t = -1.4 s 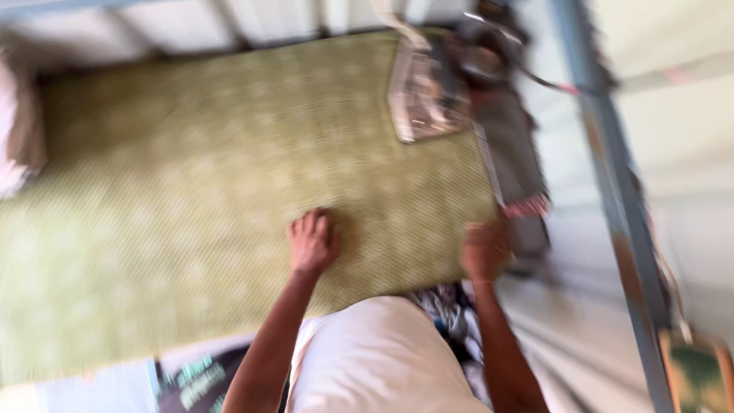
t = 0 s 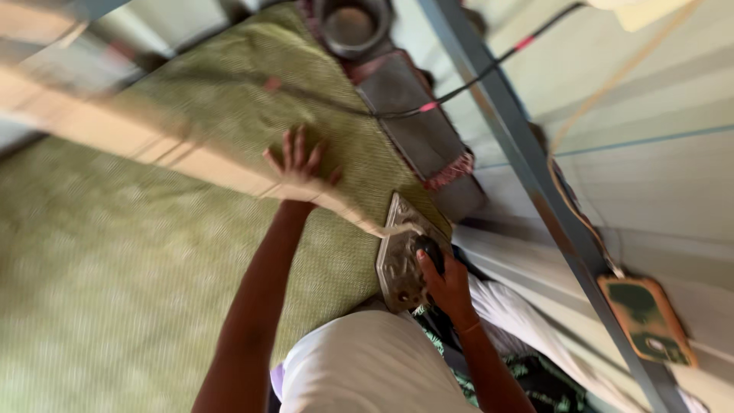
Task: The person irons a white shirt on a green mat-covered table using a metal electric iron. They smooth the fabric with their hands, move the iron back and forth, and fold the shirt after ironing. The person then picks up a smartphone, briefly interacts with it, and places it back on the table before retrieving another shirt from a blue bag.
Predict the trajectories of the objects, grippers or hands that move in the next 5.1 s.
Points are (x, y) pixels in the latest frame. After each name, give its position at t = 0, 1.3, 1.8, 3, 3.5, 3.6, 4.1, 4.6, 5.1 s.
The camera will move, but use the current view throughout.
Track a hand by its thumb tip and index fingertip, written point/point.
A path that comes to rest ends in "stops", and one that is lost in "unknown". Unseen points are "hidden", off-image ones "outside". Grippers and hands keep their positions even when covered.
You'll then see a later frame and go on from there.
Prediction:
metal electric iron with black handle: (409, 255) (396, 147) (396, 147) hidden hidden hidden hidden hidden hidden
left hand: (341, 164)/(319, 130) outside outside (373, 390)/(371, 390) outside outside (424, 411)/outside outside outside
right hand: (421, 250)/(423, 258) (305, 258)/(310, 247) outside outside outside outside outside outside outside

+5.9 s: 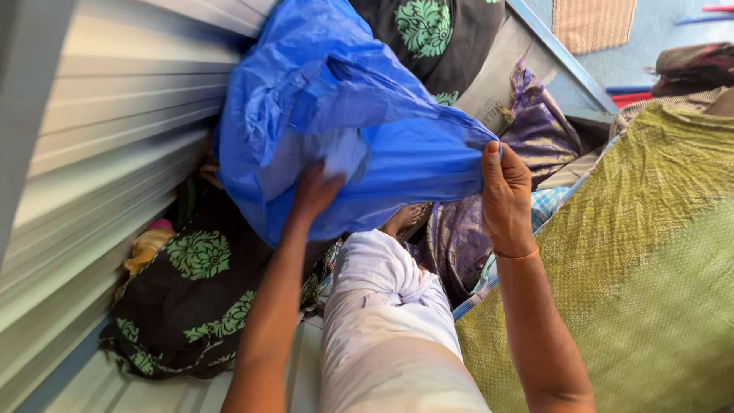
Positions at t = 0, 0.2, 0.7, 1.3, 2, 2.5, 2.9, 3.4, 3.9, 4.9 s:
blue plastic bag: (338, 126) (338, 174) (338, 174) (362, 177) (354, 202) (313, 337) (336, 340) (394, 233) (411, 208) (326, 148)
crumpled white-grey shirt: (338, 155) (283, 249) outside outside outside stops
left hand: (343, 175)/(335, 169) (286, 291)/(286, 278) (358, 307)/(359, 293) (319, 246)/(281, 237) (282, 273)/(295, 269) (115, 373)/(121, 349) (226, 337)/(218, 324) (466, 370)/(470, 340) (419, 256)/(429, 239) (334, 189)/(305, 169)
right hand: (494, 147)/(477, 142) (420, 237)/(449, 195) (426, 324)/(444, 291) (577, 382)/(605, 370) (415, 223)/(413, 215) (577, 227)/(563, 236) (517, 296)/(505, 278) (414, 283)/(424, 257) (448, 252)/(440, 247) (331, 230)/(325, 219)

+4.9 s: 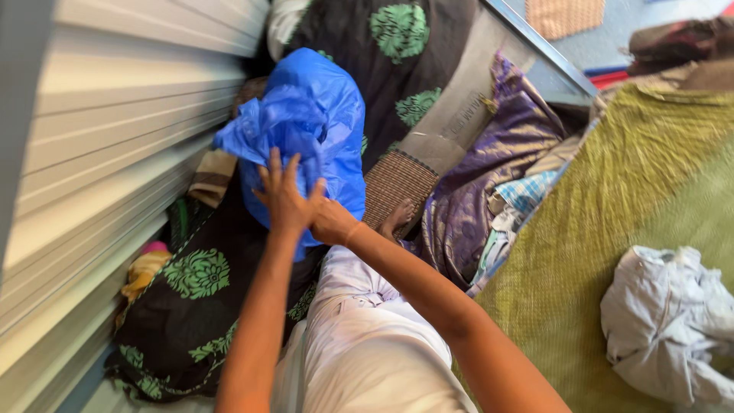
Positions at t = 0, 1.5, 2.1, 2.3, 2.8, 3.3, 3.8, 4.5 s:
blue plastic bag: (304, 138) (247, 45) (243, 47) (291, 44) (437, 161) stops
crumpled white-grey shirt: (667, 324) (667, 324) (667, 324) (667, 324) (667, 324) (667, 324) (630, 379) (655, 399)
left hand: (311, 182)/(283, 160) (165, 112)/(144, 110) (208, 129)/(169, 86) (229, 104)/(191, 59) (337, 152)/(337, 136) (565, 217)/(584, 188) (529, 272)/(538, 277) (579, 278)/(557, 272)
right hand: (306, 226)/(300, 214) (373, 166)/(374, 151) (422, 192)/(422, 182) (426, 220)/(429, 209) (475, 321)/(486, 336) (431, 378)/(430, 381) (516, 353)/(519, 358) (561, 398)/(562, 407)

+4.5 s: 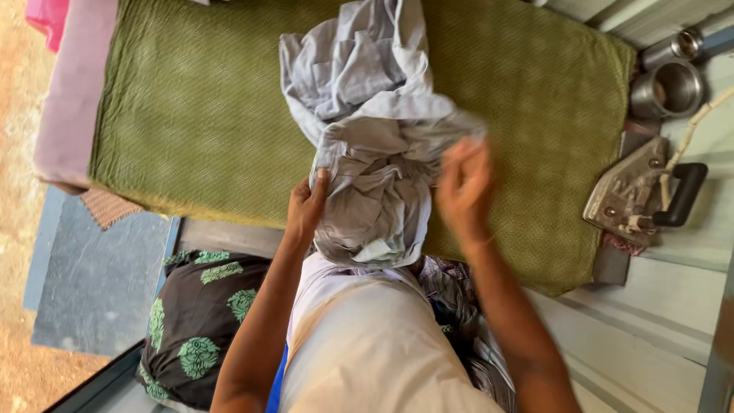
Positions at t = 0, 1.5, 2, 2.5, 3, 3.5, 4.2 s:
metal electric iron with black handle: (637, 196) (637, 196) (637, 196) (637, 196) (637, 196) (637, 196) (616, 188)
crumpled white-grey shirt: (369, 138) (366, 120) (380, 113) (383, 109) (392, 107) stops
left hand: (324, 174)/(335, 184) (480, 143)/(482, 138) (489, 144)/(493, 143) (495, 162)/(504, 146) (498, 185)/(496, 148) (502, 191)/(497, 156) (512, 197)/(508, 161)
right hand: (443, 159)/(453, 149) (471, 193)/(478, 187) (480, 198)/(479, 195) (484, 196)/(483, 191) (571, 223)/(568, 225) outside (653, 180)/(643, 183)

